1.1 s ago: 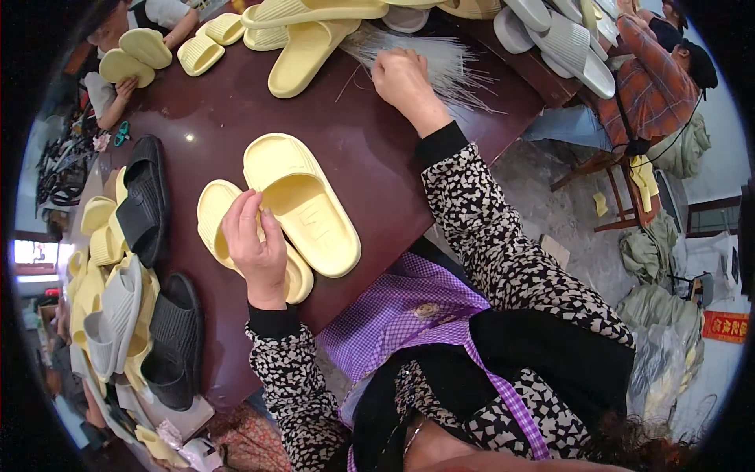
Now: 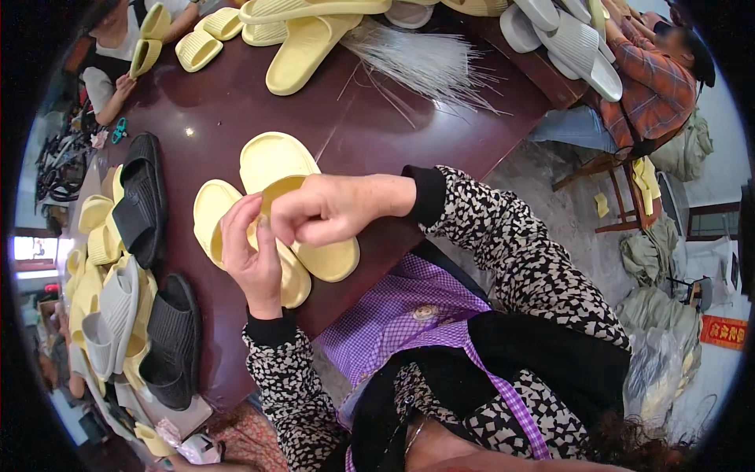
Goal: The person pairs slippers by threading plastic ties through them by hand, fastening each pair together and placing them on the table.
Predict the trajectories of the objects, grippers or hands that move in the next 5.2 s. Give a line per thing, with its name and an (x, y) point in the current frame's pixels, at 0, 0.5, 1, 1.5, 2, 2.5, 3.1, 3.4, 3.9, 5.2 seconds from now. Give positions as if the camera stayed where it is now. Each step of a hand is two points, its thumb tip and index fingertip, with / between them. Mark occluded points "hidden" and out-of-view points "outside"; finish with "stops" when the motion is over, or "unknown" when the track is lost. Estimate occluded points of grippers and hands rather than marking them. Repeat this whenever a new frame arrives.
thin clear plastic tie: (265, 219) (287, 262) (286, 197) (295, 236) (329, 306) (317, 302) (305, 298) (278, 252) (248, 149) (191, 226)
yellow slipper, left foot: (226, 234) (226, 234) (226, 234) (226, 234) (226, 234) (226, 234) (226, 234) (226, 234) (226, 234) (243, 263)
left hand: (264, 219)/(256, 198) (294, 235)/(296, 207) (283, 247)/(294, 236) (278, 289)/(279, 282) (337, 371)/(331, 373) (336, 369)/(332, 370) (318, 344)/(314, 342) (290, 299)/(291, 301) (259, 252)/(258, 257) (249, 261)/(250, 263)
right hand: (299, 233)/(289, 238) (312, 271)/(305, 275) (312, 147)/(294, 146) (329, 185)/(311, 189) (325, 233)/(320, 236) (332, 267)/(322, 274) (318, 240)/(309, 243) (310, 218)/(296, 221) (298, 140)/(291, 135) (194, 206)/(187, 207)

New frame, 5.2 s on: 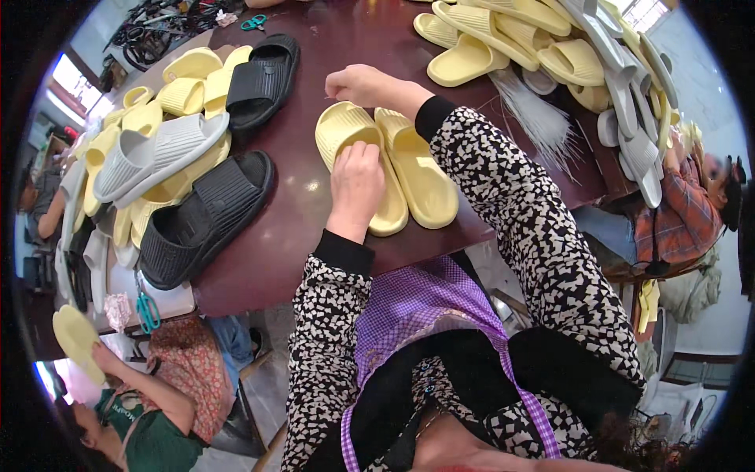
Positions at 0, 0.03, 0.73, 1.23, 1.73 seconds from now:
thin clear plastic tie: (334, 104) (333, 104) (378, 92) (386, 89) (381, 97)
yellow slipper, left foot: (361, 159) (360, 160) (377, 176) (383, 178) (386, 174)
yellow slipper, right foot: (416, 168) (416, 168) (420, 169) (424, 178) (428, 181)
left hand: (374, 158)/(374, 160) (374, 158)/(374, 160) (370, 108)/(370, 95) (378, 98)/(378, 97) (374, 95)/(374, 94)
right hand: (338, 94)/(330, 91) (339, 94)/(332, 92) (383, 93)/(380, 91) (398, 93)/(394, 87) (394, 101)/(393, 99)

